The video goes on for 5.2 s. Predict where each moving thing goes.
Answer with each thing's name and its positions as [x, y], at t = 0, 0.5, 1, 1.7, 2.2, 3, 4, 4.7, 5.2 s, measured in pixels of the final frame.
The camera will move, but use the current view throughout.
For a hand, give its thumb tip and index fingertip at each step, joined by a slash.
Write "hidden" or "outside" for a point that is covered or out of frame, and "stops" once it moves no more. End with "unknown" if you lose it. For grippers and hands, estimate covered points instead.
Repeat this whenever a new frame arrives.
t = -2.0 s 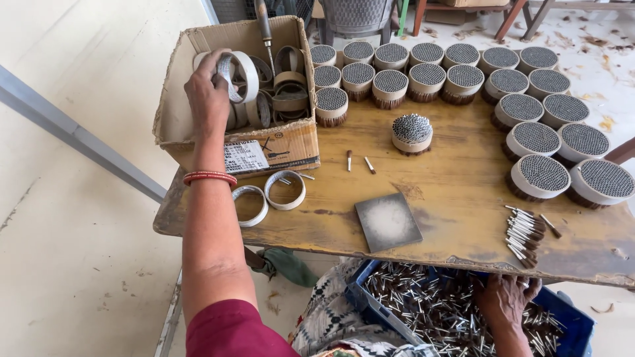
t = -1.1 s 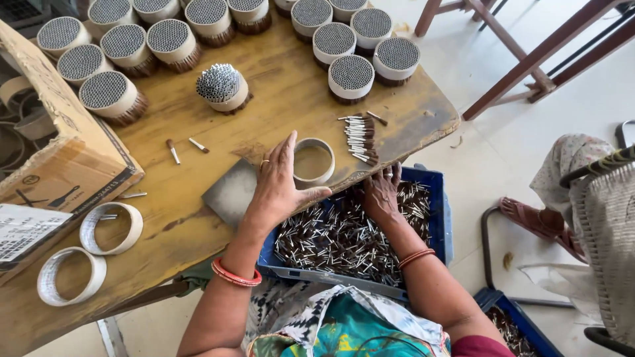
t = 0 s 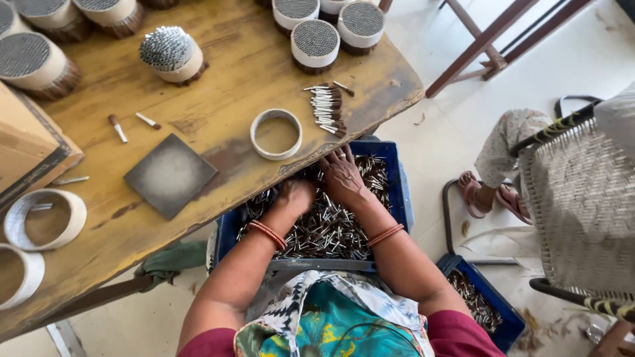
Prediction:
bunch of small metal-ferruled brush tips: hidden hidden hidden [341, 188] [319, 184] [320, 191] [323, 190] [318, 194] [315, 184]
left hand: [313, 189]/[313, 183] [304, 172]/[301, 158] [314, 242]/[309, 193] [331, 193]/[327, 196] [329, 195]/[333, 196] [323, 199]/[325, 194] [333, 208]/[325, 180] [332, 210]/[323, 184] [321, 190]/[320, 181]
right hand: [321, 179]/[318, 148] [320, 221]/[318, 195] [318, 210]/[312, 197] [336, 203]/[345, 188] [326, 219]/[341, 182] [338, 204]/[337, 195] [327, 200]/[324, 180] [328, 198]/[328, 177] [326, 201]/[321, 191]

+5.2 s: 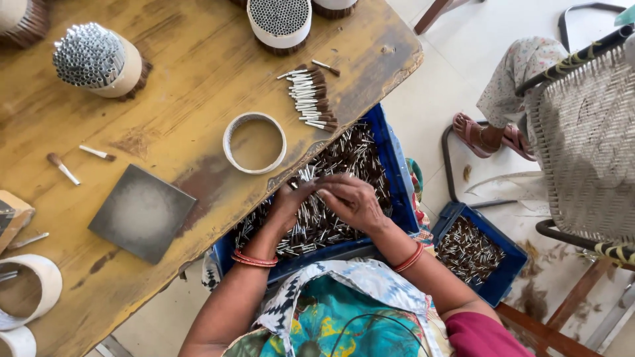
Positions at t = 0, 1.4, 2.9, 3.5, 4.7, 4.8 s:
bunch of small metal-ferruled brush tips: [306, 178] [306, 193] [314, 192] [311, 196] [305, 195] [313, 183]
left hand: [313, 181]/[311, 170] [316, 183]/[315, 170] [304, 175]/[316, 174] [317, 197]/[316, 187] [319, 182]/[322, 177] [321, 192]/[318, 173]
right hand: [320, 200]/[313, 190] [309, 212]/[306, 183] [328, 198]/[323, 188] [326, 212]/[309, 201] [315, 212]/[315, 192] [319, 201]/[320, 175]

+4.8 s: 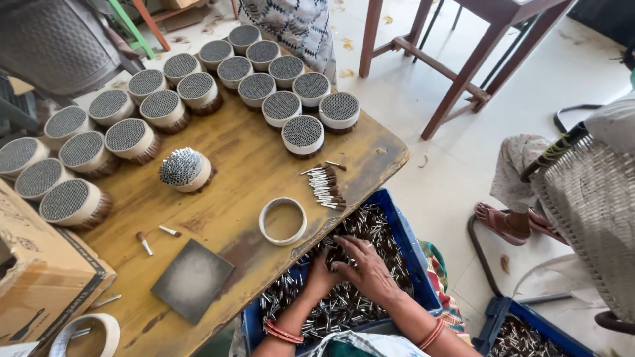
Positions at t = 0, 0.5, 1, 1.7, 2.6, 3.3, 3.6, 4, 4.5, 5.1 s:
bunch of small metal-ferruled brush tips: [335, 259] [333, 265] [332, 267] [322, 276] [313, 276] [324, 268] [315, 278] [327, 267] [328, 275] [322, 255]
left hand: [343, 266]/[339, 249] [332, 256]/[340, 255] [341, 274]/[340, 259] [328, 290]/[333, 258] [321, 273]/[325, 261] [319, 256]/[325, 257] [324, 281]/[332, 272] [334, 274]/[332, 256] [324, 266]/[325, 259] [331, 269]/[331, 258]
right hand: [337, 266]/[335, 244] [350, 263]/[343, 252] [341, 269]/[334, 256] [336, 286]/[334, 244] [334, 290]/[332, 258] [343, 269]/[337, 261] [336, 301]/[330, 253] [340, 273]/[332, 264] [346, 273]/[336, 264] [339, 274]/[332, 271]

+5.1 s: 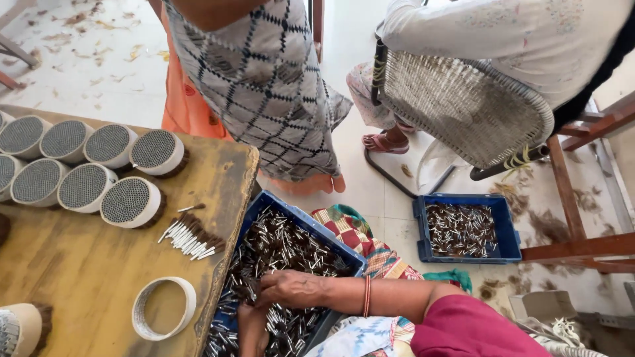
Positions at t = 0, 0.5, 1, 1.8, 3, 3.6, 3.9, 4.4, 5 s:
bunch of small metal-ferruled brush tips: [252, 293] [263, 307] [264, 306] [259, 296] [264, 301] [258, 293] [254, 287] [263, 290] [258, 303]
left hand: [271, 297]/[268, 286] [267, 289]/[267, 277] [286, 298]/[285, 279] [272, 289]/[262, 280] [286, 293]/[278, 276] [277, 286]/[271, 275] [256, 284]/[264, 277] [284, 286]/[271, 273] [266, 283]/[261, 272]
right hand: [270, 305]/[262, 306] [268, 304]/[257, 289] [268, 325]/[240, 297] [266, 296]/[258, 291] [263, 329]/[239, 296] [272, 295]/[260, 293] [270, 299]/[256, 292] [269, 299]/[252, 295] [263, 303]/[250, 295]

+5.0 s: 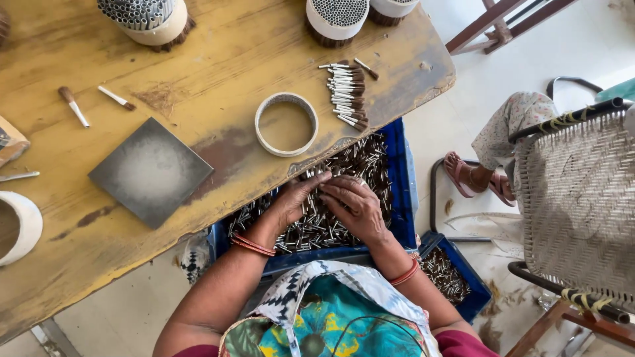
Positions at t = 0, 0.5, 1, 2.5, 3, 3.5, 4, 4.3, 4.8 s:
left hand: [327, 178]/[323, 165] [330, 179]/[329, 164] [330, 195]/[326, 185] [333, 187]/[333, 175] [334, 183]/[336, 174] [337, 190]/[344, 181] [329, 188]/[329, 176] [327, 180]/[329, 176] [335, 193]/[334, 178]
right hand: [329, 196]/[327, 181] [337, 189]/[338, 181] [323, 198]/[318, 185] [325, 193]/[326, 172] [335, 187]/[335, 177] [341, 182]/[340, 175] [317, 204]/[313, 185] [334, 190]/[332, 181] [329, 191]/[328, 176]

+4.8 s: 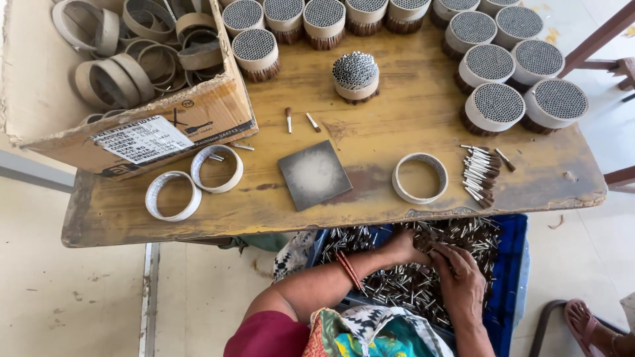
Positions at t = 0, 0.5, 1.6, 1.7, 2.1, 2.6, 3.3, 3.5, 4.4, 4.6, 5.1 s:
bunch of small metal-ferruled brush tips: [424, 244] [414, 253] [415, 249] [416, 248] [418, 245] [412, 248] [420, 241] [421, 244] [417, 252] [416, 249] [423, 251]
left hand: [431, 265]/[435, 251] [432, 245]/[435, 245] [433, 242]/[436, 242] [431, 254]/[434, 252] [426, 253]/[428, 245] [423, 235]/[425, 235] [425, 262]/[431, 244] [426, 263]/[428, 248] [424, 272]/[431, 262] [426, 263]/[432, 254] [424, 268]/[425, 250]
right hand: [435, 255]/[438, 242] [425, 262]/[430, 246] [416, 267]/[425, 246] [413, 267]/[432, 235] [433, 258]/[432, 243] [440, 254]/[441, 240] [424, 258]/[437, 235] [428, 257]/[435, 244] [406, 273]/[419, 238] [420, 261]/[425, 243] [428, 259]/[432, 245]

